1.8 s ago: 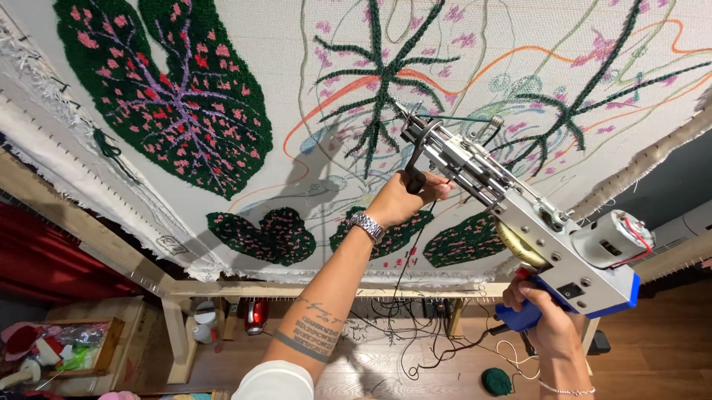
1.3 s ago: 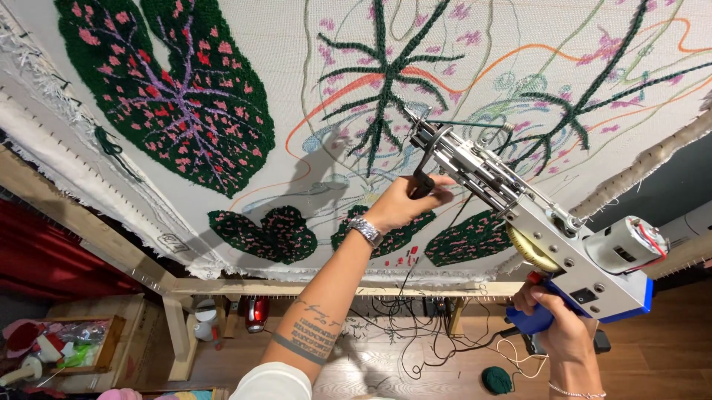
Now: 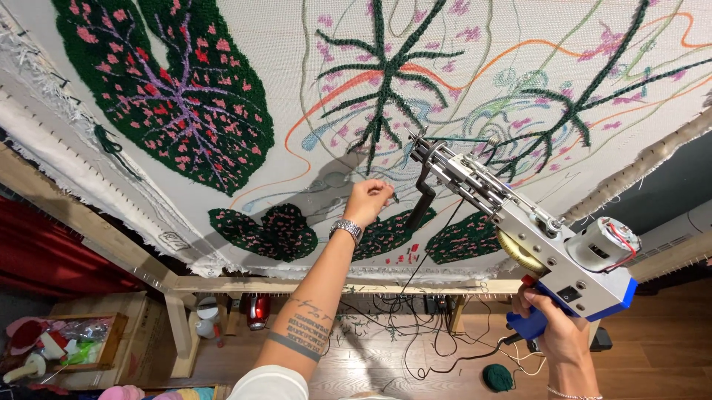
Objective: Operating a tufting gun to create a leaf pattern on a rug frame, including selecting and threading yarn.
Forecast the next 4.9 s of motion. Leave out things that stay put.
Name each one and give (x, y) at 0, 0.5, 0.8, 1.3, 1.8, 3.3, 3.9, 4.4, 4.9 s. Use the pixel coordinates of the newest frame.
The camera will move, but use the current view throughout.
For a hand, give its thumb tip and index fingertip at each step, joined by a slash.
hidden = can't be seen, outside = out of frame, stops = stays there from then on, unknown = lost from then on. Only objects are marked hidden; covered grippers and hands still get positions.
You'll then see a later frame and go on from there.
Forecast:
silver and blue tufting gun: (530, 231) (528, 232) (525, 233) (525, 234) (508, 226) (498, 219) (494, 216) (471, 213) (465, 210)
left hand: (391, 186)/(390, 193) (390, 165)/(392, 153) (392, 165)/(402, 154) (418, 216)/(428, 193) (426, 219)/(435, 211) (426, 203)/(426, 204) (421, 199)/(423, 201) (416, 192)/(413, 191) (405, 192)/(404, 182)
right hand: (529, 295)/(527, 285) (530, 296)/(529, 285) (537, 297)/(528, 275) (533, 294)/(516, 271) (519, 289)/(512, 282) (506, 280)/(506, 274) (500, 275)/(502, 270) (472, 271)/(473, 263) (464, 270)/(460, 259)

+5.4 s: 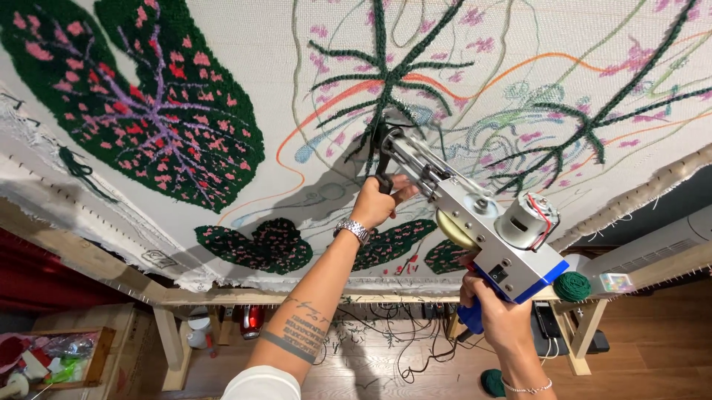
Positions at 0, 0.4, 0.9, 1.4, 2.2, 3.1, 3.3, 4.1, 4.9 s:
silver and blue tufting gun: (472, 217) (485, 219) (521, 238) (535, 235) (539, 237) (537, 236) (535, 237) (514, 236) (511, 240)
left hand: (414, 191)/(408, 183) (408, 200)/(416, 183) (436, 223)/(447, 212) (459, 210)/(442, 201) (402, 179)/(397, 183) (371, 126)/(367, 126) (357, 134)/(351, 132) (431, 228)/(437, 214) (438, 221)/(439, 223)
right hand: (471, 279)/(468, 270) (482, 282)/(480, 267) (526, 304)/(527, 294) (539, 304)/(536, 293) (544, 303)/(540, 291) (544, 303)/(540, 291) (542, 303)/(539, 290) (531, 303)/(525, 287) (529, 305)/(525, 294)

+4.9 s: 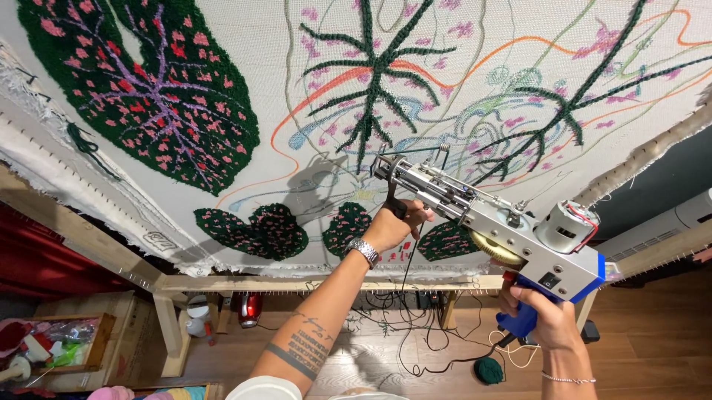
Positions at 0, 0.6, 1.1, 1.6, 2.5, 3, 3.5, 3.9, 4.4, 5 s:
silver and blue tufting gun: (498, 228) (487, 222) (483, 216) (471, 214) (459, 206) (462, 207) (470, 205) (490, 212) (516, 220) (497, 216)
left hand: (427, 212)/(429, 214) (421, 211)/(418, 211) (422, 206)/(412, 197) (417, 197)/(407, 193) (407, 187)/(398, 185) (407, 187)/(398, 178) (412, 182)/(402, 172) (420, 193)/(418, 192) (439, 189)/(445, 195) (431, 204)/(425, 208)
right hand: (517, 291)/(513, 280) (497, 284)/(494, 274) (490, 275)/(483, 258) (473, 273)/(470, 257) (459, 265)/(454, 250) (460, 267)/(457, 253) (468, 268)/(464, 256) (494, 282)/(495, 268) (518, 287)/(517, 274) (504, 281)/(498, 265)

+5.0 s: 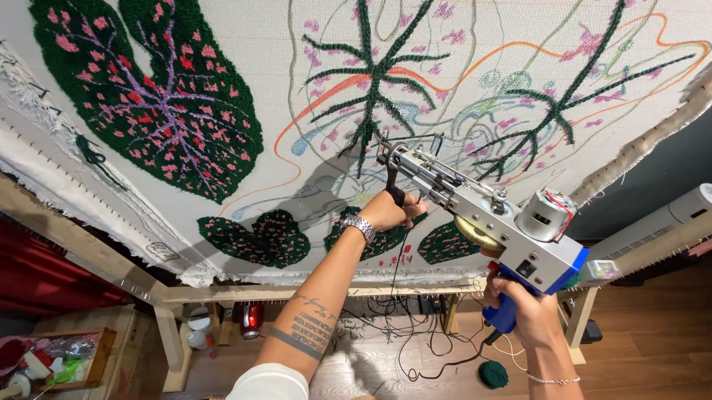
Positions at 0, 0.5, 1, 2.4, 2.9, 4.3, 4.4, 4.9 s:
silver and blue tufting gun: (489, 218) (482, 217) (467, 217) (462, 209) (497, 223) (474, 221) (470, 220) (455, 217)
left hand: (426, 208)/(421, 212) (423, 211)/(424, 207) (413, 200)/(413, 205) (409, 189)/(401, 189) (427, 202)/(431, 205) (423, 209)/(416, 209) (421, 207)/(414, 208) (409, 198)/(401, 200)
right hand: (497, 281)/(492, 265) (486, 279)/(477, 256) (470, 275)/(470, 259) (465, 271)/(461, 256) (505, 288)/(507, 275) (479, 280)/(476, 261) (474, 280)/(471, 259) (457, 276)/(455, 263)

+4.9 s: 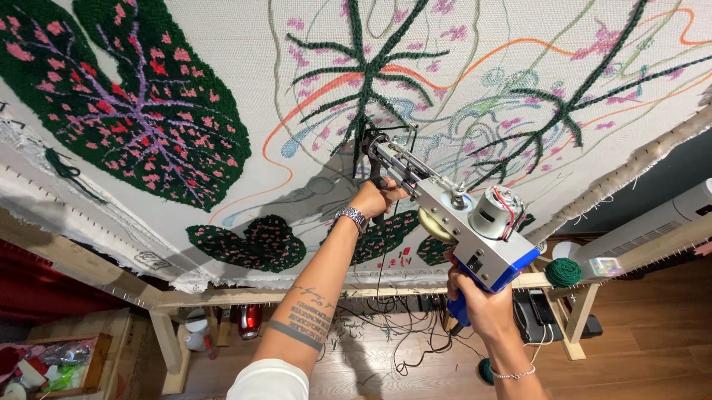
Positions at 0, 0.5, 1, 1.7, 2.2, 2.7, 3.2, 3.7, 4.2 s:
silver and blue tufting gun: (454, 212) (462, 211) (473, 212) (519, 219) (537, 224) (535, 225) (525, 223) (527, 223) (505, 223)
left hand: (407, 193)/(399, 196) (408, 188)/(408, 187) (421, 192)/(421, 182) (444, 195)/(441, 193) (357, 144)/(370, 149) (368, 153)/(372, 156) (369, 140)/(374, 148) (385, 164)/(388, 164) (429, 208)/(436, 205)
right hand: (456, 273)/(454, 260) (462, 272)/(460, 255) (477, 275)/(473, 257) (522, 288)/(514, 268) (541, 295)/(530, 268) (540, 295)/(535, 271) (534, 295)/(530, 276) (537, 297)/(531, 279) (527, 291)/(512, 266)

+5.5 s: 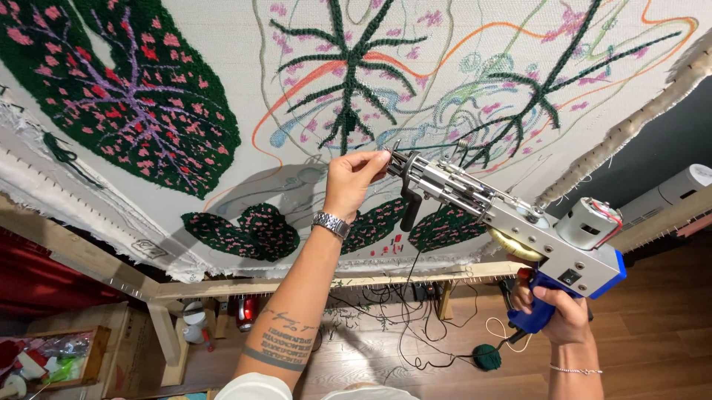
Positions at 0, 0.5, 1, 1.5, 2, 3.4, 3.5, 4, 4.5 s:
silver and blue tufting gun: (516, 226) (510, 228) (504, 228) (516, 226) (494, 222) (491, 216) (493, 215) (494, 215) (473, 205)
left hand: (383, 156)/(387, 155) (377, 157)/(379, 162) (357, 161)/(362, 164) (399, 223)/(405, 190) (422, 210)/(419, 209) (417, 213)/(419, 212) (420, 215)/(421, 211) (413, 215)/(418, 211) (408, 196)/(405, 192)
right hand: (541, 291)/(528, 267) (535, 291)/(525, 270) (531, 292)/(519, 266) (541, 294)/(521, 260) (518, 283)/(503, 264) (516, 279)/(505, 263) (517, 278)/(500, 261) (515, 276)/(494, 253) (485, 267)/(475, 244)

